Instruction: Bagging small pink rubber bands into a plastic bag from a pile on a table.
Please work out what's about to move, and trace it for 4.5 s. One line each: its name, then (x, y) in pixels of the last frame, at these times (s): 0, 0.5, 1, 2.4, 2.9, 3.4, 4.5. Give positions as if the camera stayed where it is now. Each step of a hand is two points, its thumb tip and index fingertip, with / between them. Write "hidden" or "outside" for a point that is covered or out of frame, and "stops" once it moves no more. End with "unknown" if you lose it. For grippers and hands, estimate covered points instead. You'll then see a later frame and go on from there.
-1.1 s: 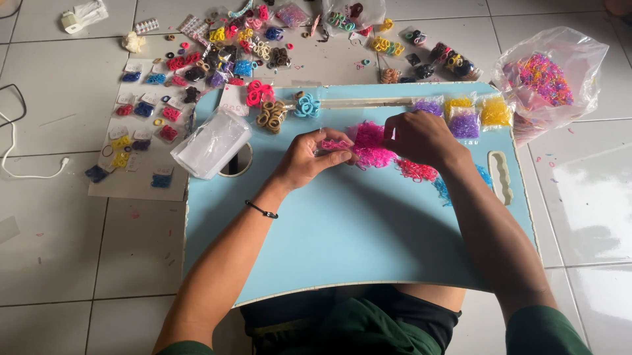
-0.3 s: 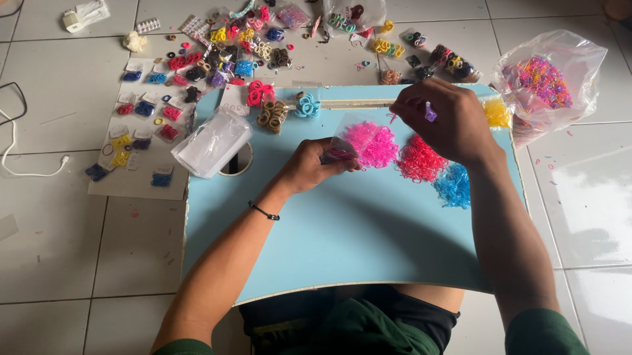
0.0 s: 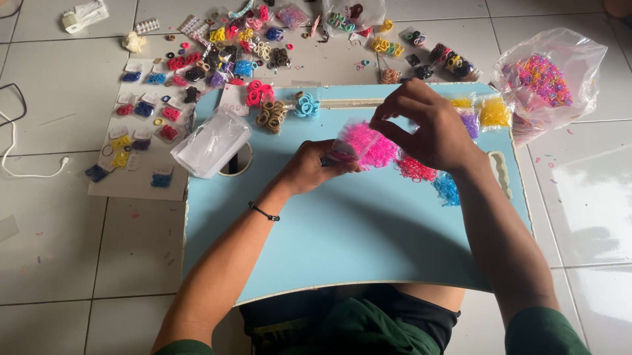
small clear plastic bag: (349, 149) (333, 146) (334, 147) (343, 154) (340, 154) (340, 158) (327, 142)
left hand: (353, 170)/(354, 162) (347, 157)/(348, 146) (348, 161)/(350, 153) (354, 170)/(352, 162) (352, 166)/(351, 164) (358, 173)/(358, 167) (342, 147)/(339, 121)
right hand: (376, 125)/(375, 119) (390, 145)/(391, 140) (397, 115)/(394, 108) (364, 144)/(374, 152) (357, 160)/(363, 160) (352, 159)/(359, 159) (359, 199)/(365, 183)

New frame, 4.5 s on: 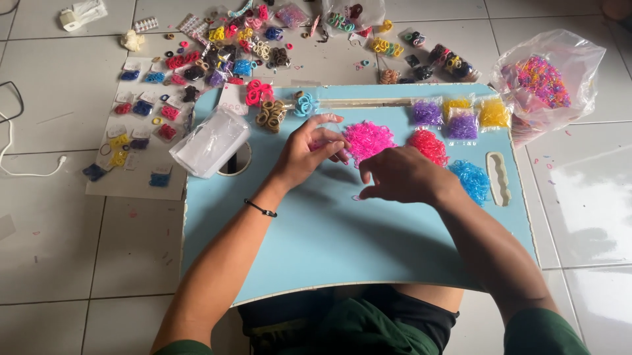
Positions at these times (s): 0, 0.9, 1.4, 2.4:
small clear plastic bag: (328, 141) (342, 150) stops
left hand: (342, 145)/(339, 120) (352, 169)/(357, 142) stops
right hand: (360, 197)/(365, 182) (363, 147)/(359, 139) (383, 121)/(381, 107) (370, 131)/(365, 123)

